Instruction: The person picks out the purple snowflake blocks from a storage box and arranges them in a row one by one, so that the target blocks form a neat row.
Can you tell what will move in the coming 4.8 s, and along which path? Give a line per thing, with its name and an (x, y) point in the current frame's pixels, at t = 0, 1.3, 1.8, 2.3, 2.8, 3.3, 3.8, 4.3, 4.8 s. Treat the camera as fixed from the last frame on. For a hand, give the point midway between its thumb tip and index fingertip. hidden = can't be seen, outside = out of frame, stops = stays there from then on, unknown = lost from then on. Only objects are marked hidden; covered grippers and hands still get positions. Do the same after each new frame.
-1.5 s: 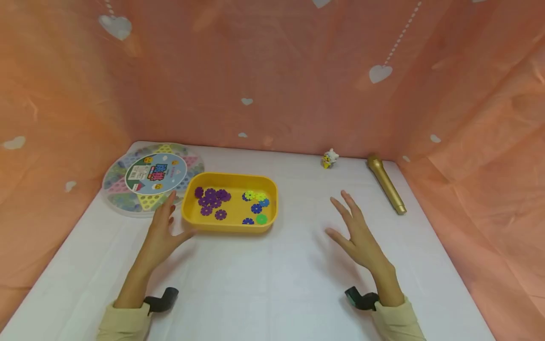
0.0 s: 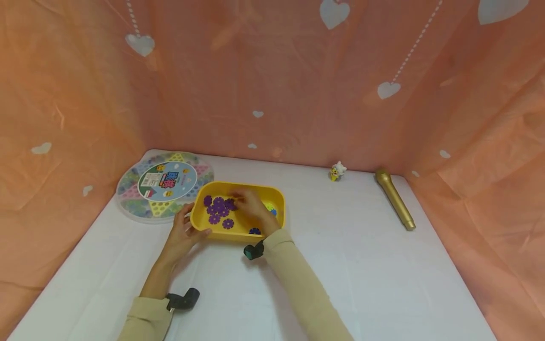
purple snowflake block: (231, 205) (259, 185) (299, 201) (296, 214) stops
right hand: (227, 198) (253, 186) (293, 201) (290, 214) (290, 210) (265, 184) (232, 203) (229, 210) (230, 214)

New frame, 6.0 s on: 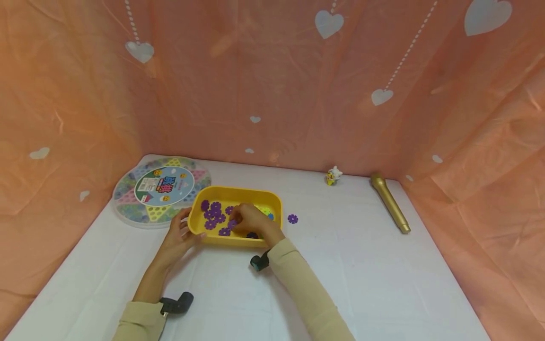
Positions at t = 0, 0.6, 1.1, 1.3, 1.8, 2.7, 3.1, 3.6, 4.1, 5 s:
purple snowflake block: (232, 224) (232, 210) (293, 199) (308, 212) (308, 221) stops
right hand: (227, 225) (229, 211) (292, 197) (307, 211) (305, 222) (274, 198) (224, 219) (217, 229) stops

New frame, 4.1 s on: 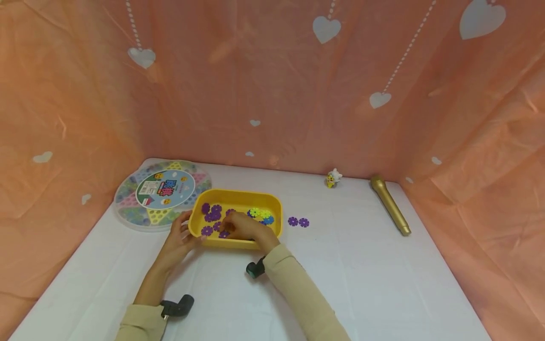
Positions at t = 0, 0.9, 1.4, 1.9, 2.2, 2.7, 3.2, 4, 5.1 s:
purple snowflake block: (224, 234) (226, 232) (256, 201) (313, 209) (318, 222) stops
right hand: (218, 236) (219, 234) (253, 201) (312, 208) (317, 219) (312, 224) (310, 218) (228, 201) (211, 224)

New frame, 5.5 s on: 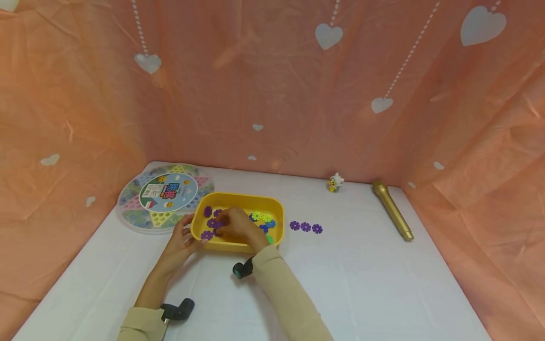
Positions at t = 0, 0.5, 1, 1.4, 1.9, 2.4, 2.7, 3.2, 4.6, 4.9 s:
purple snowflake block: (218, 224) (257, 200) (319, 213) (332, 229) stops
purple snowflake block: (219, 229) (219, 229) (219, 229) (219, 229) (219, 229) (219, 229) (219, 229) (219, 229) (222, 229) (227, 214)
right hand: (211, 226) (250, 201) (313, 212) (326, 228) (323, 226) (283, 195) (248, 196) (217, 216) (216, 230) (222, 215)

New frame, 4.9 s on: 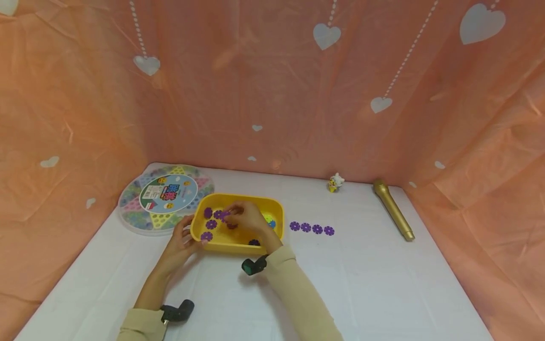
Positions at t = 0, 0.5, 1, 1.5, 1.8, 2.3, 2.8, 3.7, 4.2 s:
purple snowflake block: (226, 215) (285, 201) (337, 218) (348, 232) (347, 234) (340, 231) stops
right hand: (222, 215) (284, 198) (336, 215) (345, 232) (342, 234) (336, 231) (295, 198) (214, 204) (201, 221)

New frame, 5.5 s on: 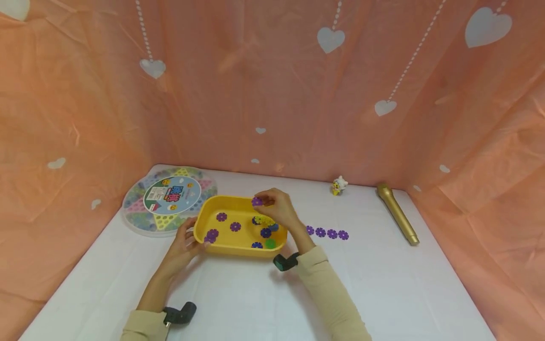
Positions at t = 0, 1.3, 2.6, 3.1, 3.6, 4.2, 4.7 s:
purple snowflake block: (257, 202) (353, 235) stops
purple snowflake block: (235, 226) (235, 226) (235, 226) (235, 228) (235, 227) (234, 213) (291, 196)
right hand: (252, 203) (347, 226) (230, 224) (229, 227) (228, 229) (230, 213) (288, 195)

